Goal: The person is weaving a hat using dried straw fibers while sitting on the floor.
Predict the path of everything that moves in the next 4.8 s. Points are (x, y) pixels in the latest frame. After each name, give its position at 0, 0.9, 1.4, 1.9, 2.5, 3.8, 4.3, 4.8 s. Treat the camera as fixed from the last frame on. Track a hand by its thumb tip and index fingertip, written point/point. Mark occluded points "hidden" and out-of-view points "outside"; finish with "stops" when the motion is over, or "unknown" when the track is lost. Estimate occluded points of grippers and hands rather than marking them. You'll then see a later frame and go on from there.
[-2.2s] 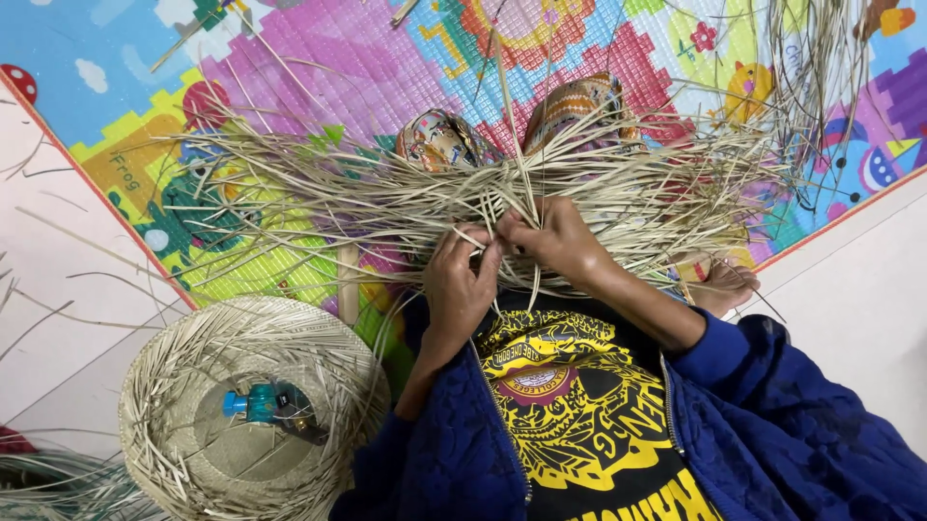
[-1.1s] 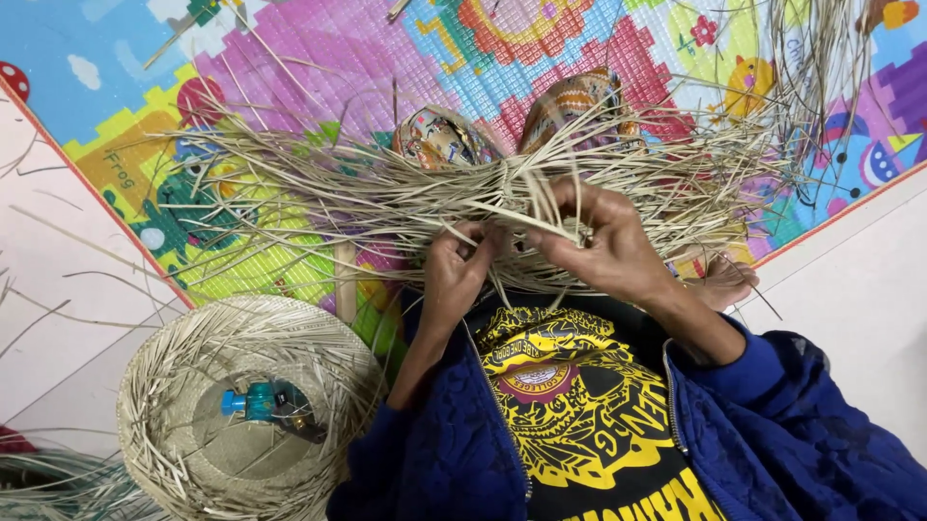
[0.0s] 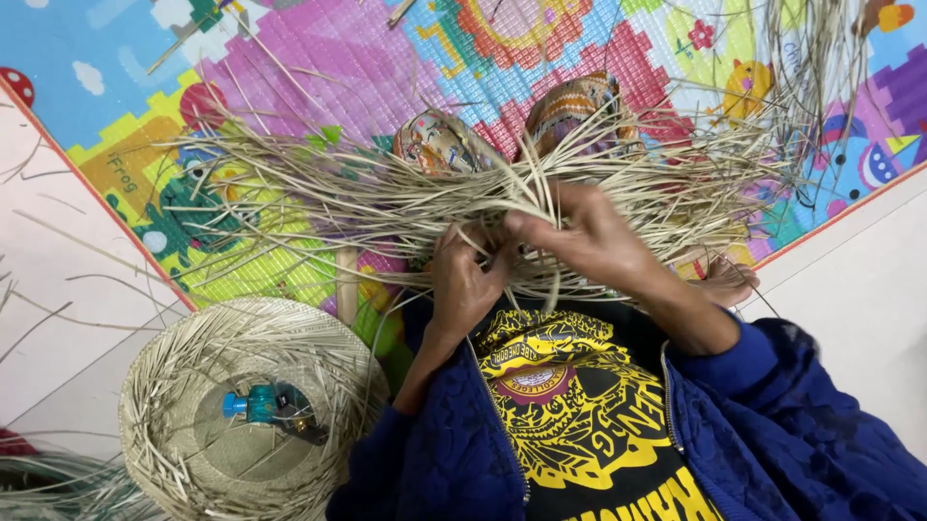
left hand: (517, 236)/(515, 239) (491, 222)/(488, 243) (496, 230)/(493, 242) (329, 154)/(335, 160) (476, 250)/(466, 251) (485, 235)/(480, 244) (494, 234)/(491, 236) (475, 233)/(474, 237)
right hand: (516, 225)/(520, 220) (499, 286)/(516, 243) (497, 277)/(508, 271) (500, 273)/(502, 277) (492, 271)/(499, 275) (467, 220)/(477, 219) (465, 222)/(475, 223) (510, 217)/(512, 214)

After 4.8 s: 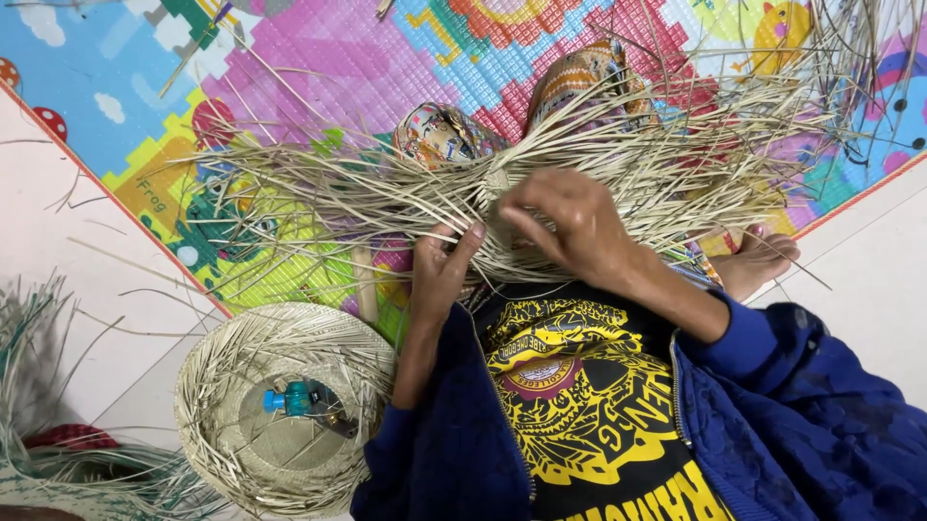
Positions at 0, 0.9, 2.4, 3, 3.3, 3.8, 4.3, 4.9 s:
left hand: (476, 229)/(478, 232) (474, 221)/(476, 230) (448, 247)/(448, 257) (474, 254)/(471, 266) (467, 254)/(472, 263) (452, 268)/(458, 263) (469, 240)/(472, 234) (479, 242)/(471, 233)
right hand: (507, 213)/(509, 209) (501, 248)/(512, 248) (489, 262)/(488, 242) (474, 244)/(465, 245) (467, 251)/(470, 246) (488, 257)/(483, 253) (489, 254)/(484, 253) (482, 255)/(479, 243)

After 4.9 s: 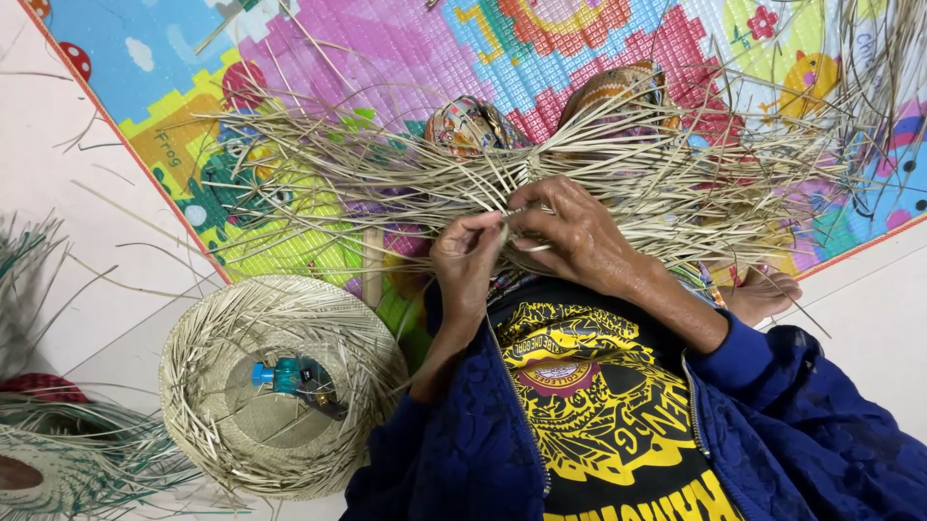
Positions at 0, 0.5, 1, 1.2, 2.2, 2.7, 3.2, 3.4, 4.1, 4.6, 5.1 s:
partly woven straw hat with long loose fibers: (524, 188) (530, 187) (526, 193) (525, 189) (533, 183) (531, 185) (527, 169) (521, 165) (507, 170) (499, 173) (497, 177)
left hand: (507, 228)/(500, 219) (502, 232)/(508, 221) (497, 229)/(477, 207) (493, 218)/(464, 194) (527, 242)/(499, 208) (527, 251)/(525, 235) (522, 238)/(520, 227) (512, 211)/(515, 209) (447, 193)/(441, 199) (441, 184)/(448, 186) (442, 185)/(447, 182)
right hand: (513, 239)/(512, 227) (518, 250)/(514, 241) (530, 271)/(532, 269) (620, 316)/(621, 313) (531, 246)/(547, 238) (564, 287)/(559, 266) (551, 249)/(543, 243) (548, 253)/(543, 247) (523, 265)/(526, 257) stops

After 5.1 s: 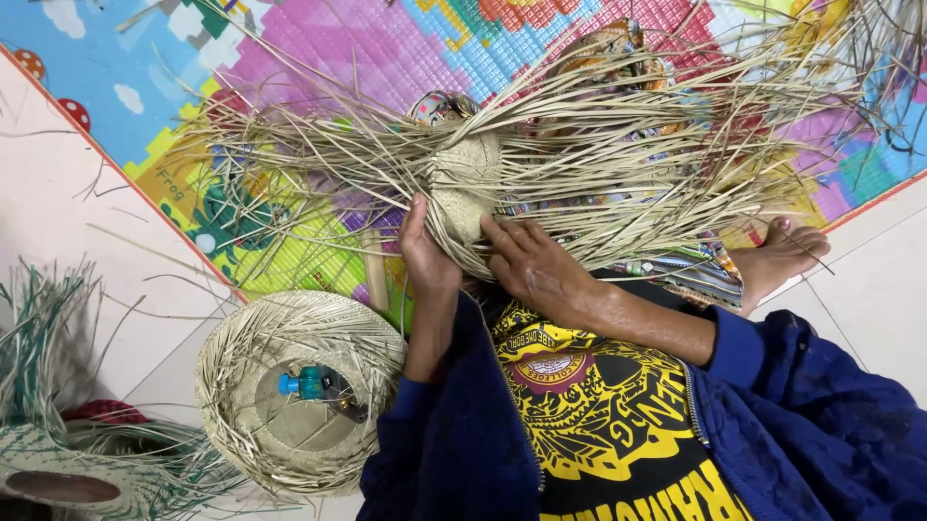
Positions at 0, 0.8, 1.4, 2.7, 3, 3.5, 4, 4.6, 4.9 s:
partly woven straw hat with long loose fibers: (469, 181) (466, 180) (463, 173) (481, 166) (480, 165) (481, 167) (483, 178) (467, 180) (470, 180)
left hand: (416, 197)/(425, 192) (409, 183)/(405, 185) (427, 240)/(415, 217) (456, 226)/(444, 201) (458, 226)/(448, 203) (460, 224)/(448, 208) (421, 226)/(418, 205) (421, 220)/(441, 236) (433, 219)/(450, 237)
right hand: (501, 264)/(506, 263) (500, 278)/(497, 271) (499, 260)/(496, 261) (495, 260)/(505, 260) (498, 261)/(507, 259) (495, 267)/(504, 265) (507, 270)/(510, 266) (662, 232)/(630, 202) (602, 278)/(587, 200)

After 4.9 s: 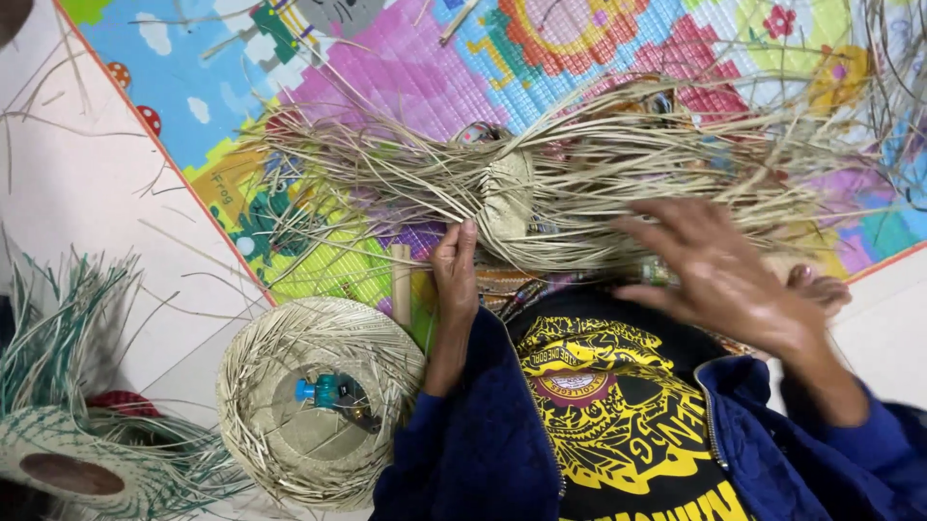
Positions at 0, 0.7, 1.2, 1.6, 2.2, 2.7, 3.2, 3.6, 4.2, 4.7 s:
partly woven straw hat with long loose fibers: (507, 195) (512, 194) (516, 193) (507, 204) (504, 214) (503, 214) (503, 212) (501, 220) (511, 219) (513, 218)
left hand: (469, 227)/(481, 246) (476, 217)/(488, 235) (489, 228)/(492, 256) (501, 241)/(499, 252) (505, 243)/(485, 245) (509, 229)/(508, 215) (499, 245)/(494, 231) (475, 256)/(463, 247) (471, 245)/(477, 252) (473, 245)/(485, 254)
right hand: (626, 293)/(617, 220) (516, 276)/(518, 259) (553, 265)/(523, 245) (522, 287)/(515, 231) (511, 237)/(500, 232) (424, 348)/(429, 341) (516, 216)/(500, 220) stops

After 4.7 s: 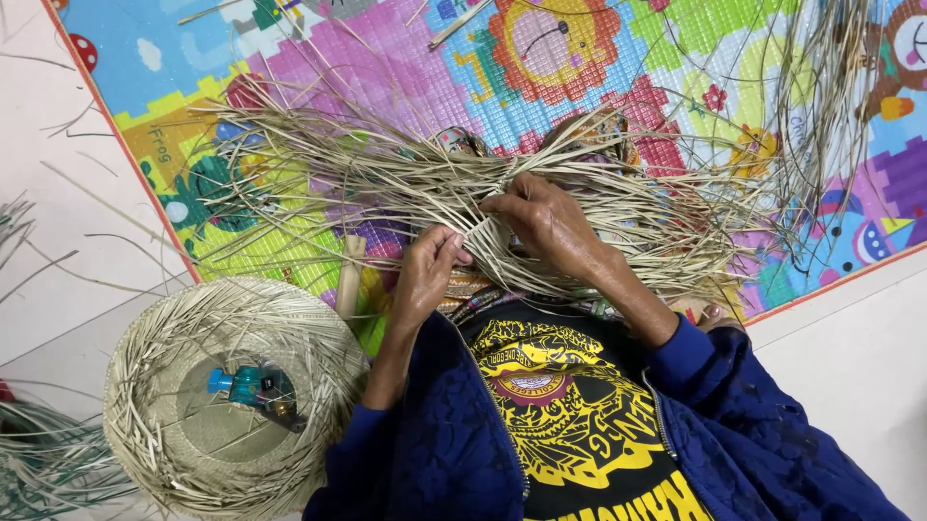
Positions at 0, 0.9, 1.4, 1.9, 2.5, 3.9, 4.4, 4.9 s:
left hand: (458, 236)/(465, 247) (467, 254)/(470, 254) (465, 241)/(475, 238) (481, 241)/(486, 239) (487, 241)/(493, 241) (488, 242)/(487, 245) (489, 242)/(493, 244) (489, 237)/(486, 239)
right hand: (510, 211)/(490, 207) (456, 236)/(459, 233) (487, 267)/(489, 272) (483, 285)/(492, 288) (499, 258)/(504, 251) (514, 267)/(518, 256) (485, 229)/(495, 228) (490, 233)/(492, 219)

